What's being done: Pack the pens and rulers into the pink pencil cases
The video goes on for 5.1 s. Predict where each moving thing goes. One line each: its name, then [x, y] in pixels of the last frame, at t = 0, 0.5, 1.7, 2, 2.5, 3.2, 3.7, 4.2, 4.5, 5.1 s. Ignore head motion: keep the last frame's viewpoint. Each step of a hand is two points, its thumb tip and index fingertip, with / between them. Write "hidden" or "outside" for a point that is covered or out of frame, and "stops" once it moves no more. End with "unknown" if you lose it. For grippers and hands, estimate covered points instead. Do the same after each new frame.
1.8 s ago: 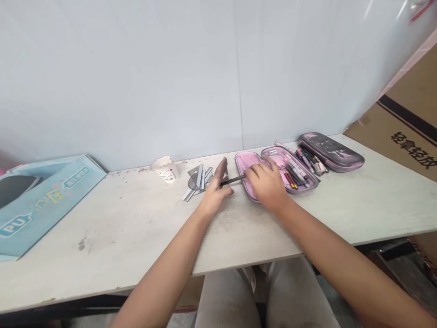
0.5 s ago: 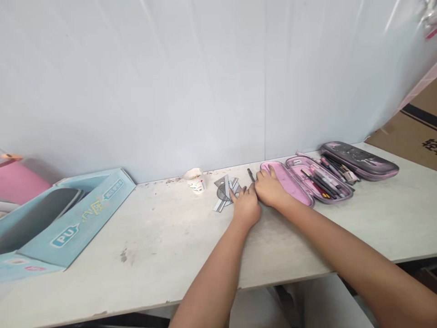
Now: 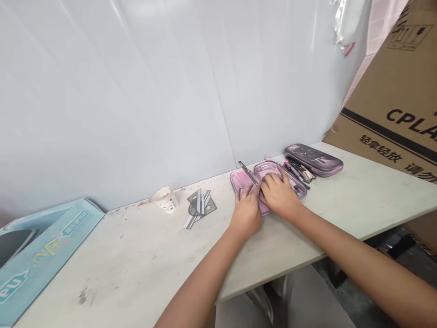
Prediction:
black pen with clip: [249, 174] [288, 181] hidden hidden hidden hidden hidden hidden hidden hidden
narrow gray set square: [201, 202] [201, 202] [194, 205] [198, 203] [204, 193] [250, 191] [247, 194] [249, 199] [249, 199] hidden
gray protractor: [195, 209] [195, 209] [195, 209] [195, 209] [195, 209] [195, 209] [207, 208] [202, 208] [202, 209] [227, 183]
left hand: [256, 206]/[260, 185] [291, 194]/[289, 188] [195, 214]/[194, 205] [199, 214]/[197, 201] [212, 211]/[208, 189] [257, 206]/[254, 186] [206, 209]/[203, 198] [201, 209]/[198, 204] [200, 207]/[197, 201] [237, 201]/[232, 184]
right hand: [261, 191]/[262, 188] [293, 189]/[290, 185] [198, 212]/[201, 205] [203, 210]/[200, 205] [219, 203]/[212, 190] [255, 195]/[253, 195] [252, 197]/[248, 192] [209, 222]/[210, 217] [211, 222]/[211, 221] [240, 188]/[237, 182]

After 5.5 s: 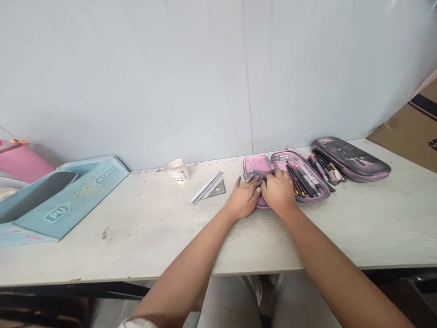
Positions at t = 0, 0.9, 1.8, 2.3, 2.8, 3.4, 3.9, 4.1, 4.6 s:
pink pencil case with embossed lid: [285, 179] [285, 179] [285, 179] [285, 179] [285, 179] [285, 179] [269, 184] [263, 190] [262, 175]
straight ruler: [206, 188] [206, 186] [252, 164] [256, 173] [261, 193] [261, 193] [261, 193] [261, 193] hidden
gray set square: [217, 189] [217, 189] [217, 189] [217, 189] [219, 188] [243, 166] [259, 188] hidden hidden
left hand: [260, 189]/[265, 180] [209, 191]/[200, 190] [259, 198]/[258, 176] [249, 182]/[253, 175] [225, 191]/[208, 187] [239, 196]/[242, 183] [255, 217]/[255, 205] [264, 235]/[259, 214] [287, 198]/[285, 170]
right hand: [265, 181]/[265, 180] [225, 190]/[227, 186] [263, 174]/[261, 163] [263, 183]/[262, 182] [229, 187]/[230, 181] [246, 174]/[245, 170] [300, 172]/[301, 167] [303, 177]/[304, 176] [302, 156]/[286, 160]

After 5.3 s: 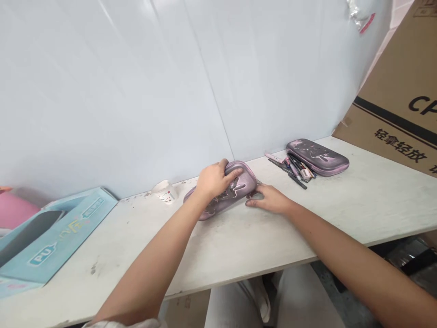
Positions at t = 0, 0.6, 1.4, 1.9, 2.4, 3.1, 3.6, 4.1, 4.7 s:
pink pencil case with embossed lid: [222, 190] [226, 194] [231, 207] [231, 208] [215, 205] [252, 213] [237, 202] [131, 241] [110, 257]
left hand: [240, 169]/[228, 171] [249, 180]/[235, 179] [249, 191]/[251, 191] [198, 199]/[208, 200] unknown
right hand: [246, 204]/[247, 196] [265, 195]/[268, 197] [235, 181]/[236, 178] [246, 190]/[246, 191] [220, 202]/[227, 187] [264, 217]/[261, 182] [250, 226]/[255, 203] [136, 255]/[152, 234] [157, 245]/[154, 237]

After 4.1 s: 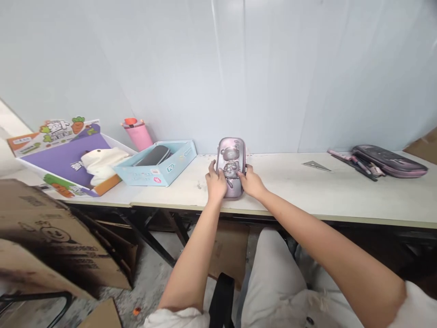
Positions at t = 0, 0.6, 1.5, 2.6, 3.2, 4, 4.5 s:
pink pencil case with embossed lid: [231, 167] [214, 173] [217, 166] stops
pink pencil case with embossed lid: [390, 160] [390, 160] [377, 151] [314, 156] [290, 138] [293, 146] [295, 147]
pile of pens and pencils: [363, 166] [363, 166] [363, 166] [298, 159] [301, 159] [306, 159] [306, 159]
left hand: [221, 169]/[215, 161] [227, 169]/[225, 169] [352, 168]/[331, 155] [314, 171]/[303, 157] [299, 140]/[290, 136] [296, 152]/[301, 141] [297, 152]/[303, 141]
right hand: [240, 173]/[244, 167] [244, 176]/[240, 172] [398, 147]/[400, 146] [310, 163]/[319, 154] [306, 161]/[308, 144] [316, 154]/[322, 153] [322, 153]/[326, 150]

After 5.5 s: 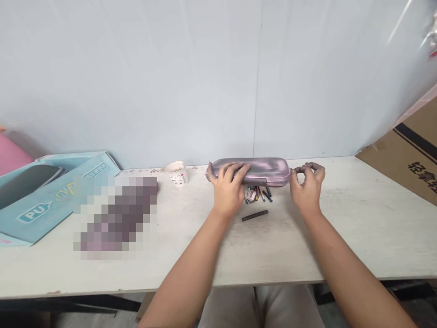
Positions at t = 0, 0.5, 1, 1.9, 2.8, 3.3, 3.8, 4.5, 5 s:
pink pencil case with embossed lid: [250, 171] [244, 155] [241, 161] [242, 177] [327, 189] [335, 193] stops
pale pink pen: [241, 164] [241, 164] [241, 164] [241, 164] [241, 164] [244, 163] [246, 157] [244, 185] [218, 195]
left hand: [240, 180]/[249, 165] [244, 169]/[235, 158] [240, 172]/[235, 170] [241, 171]/[232, 169] [300, 189]/[296, 176] [246, 169]/[244, 164] [243, 162]/[242, 164] [249, 173]/[251, 185] [209, 168]/[217, 177]
right hand: [293, 173]/[293, 173] [277, 177]/[277, 181] [280, 180]/[280, 182] [265, 190]/[271, 186] [368, 189]/[364, 184] [314, 182]/[310, 178] [268, 161]/[267, 154] [246, 175]/[242, 173] [227, 183]/[225, 180]

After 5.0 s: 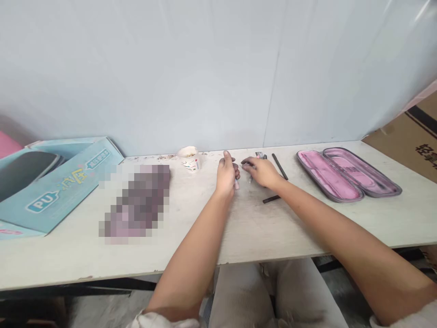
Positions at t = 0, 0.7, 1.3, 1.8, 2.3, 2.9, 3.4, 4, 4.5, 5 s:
pale pink pen: [235, 178] [245, 166] [262, 174] [210, 156] [240, 164] [257, 171] [253, 170] [229, 170] [234, 168] [339, 149]
thick black marker: [271, 199] [274, 182] [271, 163] hidden hidden hidden hidden hidden hidden hidden
left hand: [228, 150]/[235, 160] [250, 164]/[249, 165] [266, 177]/[264, 171] [212, 151]/[213, 149] [244, 162]/[245, 163] [261, 174]/[259, 172] [259, 170]/[250, 161] [217, 155]/[236, 160] [219, 150]/[237, 157] [321, 132]/[335, 140]
right hand: [244, 166]/[241, 163] [273, 184]/[267, 180] [280, 159]/[287, 157] [249, 165]/[245, 163] [254, 154]/[253, 149] [267, 164]/[266, 162] [264, 165]/[256, 168] [252, 177]/[247, 187] [255, 173]/[248, 184] [333, 169]/[333, 173]

